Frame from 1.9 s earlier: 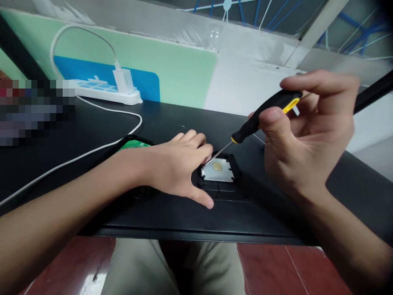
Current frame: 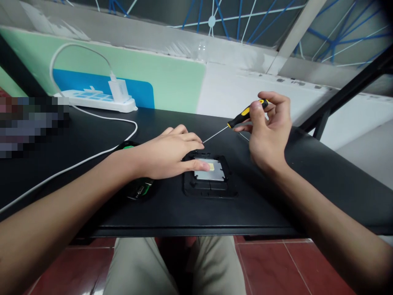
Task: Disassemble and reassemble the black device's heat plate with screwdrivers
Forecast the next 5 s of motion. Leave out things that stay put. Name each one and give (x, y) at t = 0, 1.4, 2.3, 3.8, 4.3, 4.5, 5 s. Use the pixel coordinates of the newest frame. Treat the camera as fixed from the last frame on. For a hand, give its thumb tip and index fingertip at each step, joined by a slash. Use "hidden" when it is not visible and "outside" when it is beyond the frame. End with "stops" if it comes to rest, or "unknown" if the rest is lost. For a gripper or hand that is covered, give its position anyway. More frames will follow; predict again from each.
black and yellow screwdriver: (238, 120) (239, 157) hidden hidden (238, 144) stops
silver heat plate with yellow pad: (209, 170) (209, 170) (207, 169) (209, 146) (210, 138) (209, 136) (206, 136)
left hand: (210, 166)/(204, 150) (210, 199)/(205, 156) (201, 202)/(198, 165) (204, 159)/(204, 139) (206, 147)/(204, 125) (205, 147)/(203, 123) (202, 151)/(205, 125)
right hand: (252, 101)/(258, 96) (222, 138)/(221, 137) (206, 190)/(206, 161) (204, 162)/(210, 138) (207, 159)/(209, 128) (206, 156)/(209, 126) (206, 152)/(208, 123)

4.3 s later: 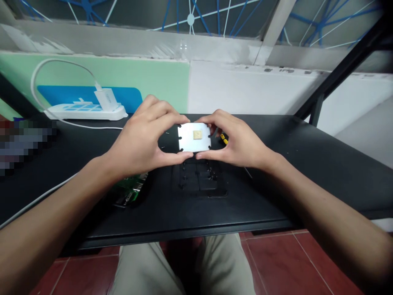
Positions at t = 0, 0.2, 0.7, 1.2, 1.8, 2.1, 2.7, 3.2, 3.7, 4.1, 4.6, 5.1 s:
silver heat plate with yellow pad: (195, 138) (193, 135) (192, 136) (191, 136) (190, 142) (191, 143) (195, 133) (192, 134) (191, 130) (191, 131) (190, 131) (187, 138)
left hand: (191, 147)/(188, 125) (190, 146)/(187, 123) (190, 151)/(190, 124) (186, 148)/(189, 127) (188, 152)/(189, 129) (191, 156)/(191, 131) (202, 158)/(198, 121) (196, 154)/(196, 117) (187, 145)/(185, 116) (183, 145)/(181, 120) (182, 145)/(180, 120) (187, 151)/(187, 129)
right hand: (196, 159)/(196, 127) (194, 156)/(195, 125) (194, 151)/(194, 123) (192, 154)/(192, 123) (189, 156)/(188, 126) (186, 161)/(186, 125) (185, 163)/(186, 131) (192, 152)/(191, 124) (194, 149)/(196, 120) (195, 149)/(196, 118) (194, 148)/(197, 119) (187, 154)/(187, 125)

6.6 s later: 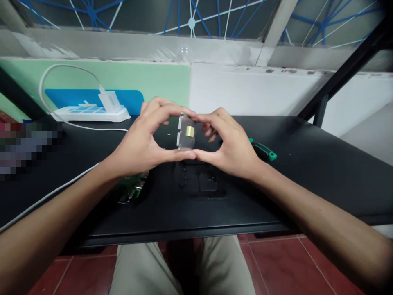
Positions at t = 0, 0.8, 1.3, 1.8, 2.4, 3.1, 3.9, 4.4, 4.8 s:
black and yellow screwdriver: (225, 142) (225, 142) (225, 142) (225, 142) (225, 142) (232, 150) (217, 119) (217, 120) (219, 117)
silver heat plate with yellow pad: (187, 133) (187, 136) (191, 150) (197, 169) (200, 170) (197, 170) stops
left hand: (200, 156)/(195, 118) (186, 151)/(185, 125) (194, 166)/(188, 143) (199, 185)/(195, 166) (203, 186)/(198, 166) (200, 186)/(196, 166) (199, 186)/(195, 165) (200, 184)/(195, 165) (199, 164)/(194, 149)
right hand: (188, 152)/(189, 121) (194, 152)/(193, 124) (210, 121)/(201, 123) (206, 125)/(204, 127) (206, 127)/(205, 129) (215, 141)/(221, 133) (222, 107)/(236, 93) (222, 109)/(238, 94) (226, 104)/(244, 92)

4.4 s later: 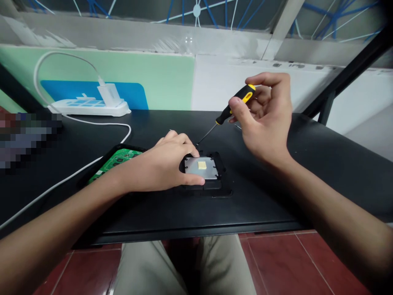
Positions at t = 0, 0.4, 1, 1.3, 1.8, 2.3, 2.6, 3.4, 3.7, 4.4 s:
black and yellow screwdriver: (226, 113) (229, 110) (235, 109) (226, 115) (233, 113) (235, 123) (236, 123) (234, 126) (235, 125) (238, 120)
small black screw: hidden hidden hidden (196, 146) (201, 150) (210, 155) stops
left hand: (204, 181)/(198, 162) (204, 160)/(197, 145) (198, 156)/(194, 135) (199, 159)/(195, 141) (191, 149)/(196, 143) (196, 155)/(200, 153) (199, 158)/(203, 156) (201, 162)/(208, 162) (202, 162)/(209, 163) (203, 164)/(210, 163)
right hand: (230, 102)/(248, 86) (235, 97)/(255, 83) (244, 89)/(262, 75) (231, 99)/(244, 86) (246, 94)/(253, 81) (247, 100)/(244, 95) (248, 102)/(244, 96) (242, 106)/(241, 101) (243, 105)/(242, 99) (250, 99)/(248, 86)

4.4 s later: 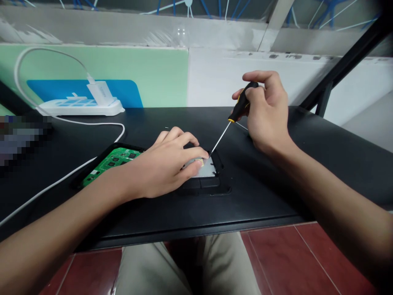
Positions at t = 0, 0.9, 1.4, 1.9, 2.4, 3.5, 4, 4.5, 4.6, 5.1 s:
black and yellow screwdriver: (235, 115) (234, 112) (224, 109) (226, 108) (217, 113) (225, 113) (227, 113) (225, 114) stops
left hand: (200, 162)/(208, 160) (201, 161)/(207, 161) (201, 159)/(205, 160) (210, 191)/(204, 161) (206, 203)/(203, 160) stops
right hand: (246, 92)/(244, 79) (252, 89)/(249, 65) (236, 90)/(233, 44) (237, 84)/(228, 47) (219, 94)/(223, 43) (240, 85)/(229, 48) (248, 82)/(231, 56) (242, 88)/(230, 51) (237, 94)/(234, 44) (220, 93)/(227, 53)

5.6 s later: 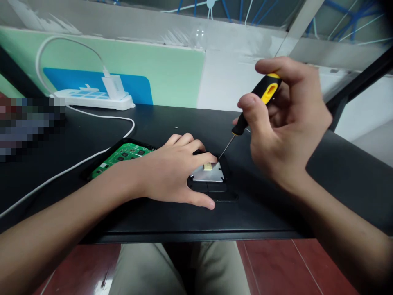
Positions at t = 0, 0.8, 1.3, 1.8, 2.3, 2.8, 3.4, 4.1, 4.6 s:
black and yellow screwdriver: (243, 121) (232, 113) (225, 119) (228, 118) (241, 113) (239, 133) (235, 136) (238, 135) (238, 134)
small black screw: hidden hidden hidden (192, 147) (200, 147) (226, 176) stops
left hand: (212, 206)/(215, 164) (182, 98)/(187, 118) (189, 106)/(190, 128) (192, 112)/(191, 130) (193, 113)/(190, 133) (211, 138)/(205, 153) (210, 140)/(204, 154) (222, 181)/(216, 184) (217, 190)/(221, 181)
right hand: (241, 104)/(253, 66) (238, 106)/(256, 85) (230, 112)/(246, 91) (235, 107)/(249, 89) (254, 94)/(266, 76) (240, 105)/(240, 96) (236, 109)/(235, 100) (239, 105)/(238, 98) (240, 108)/(240, 97)

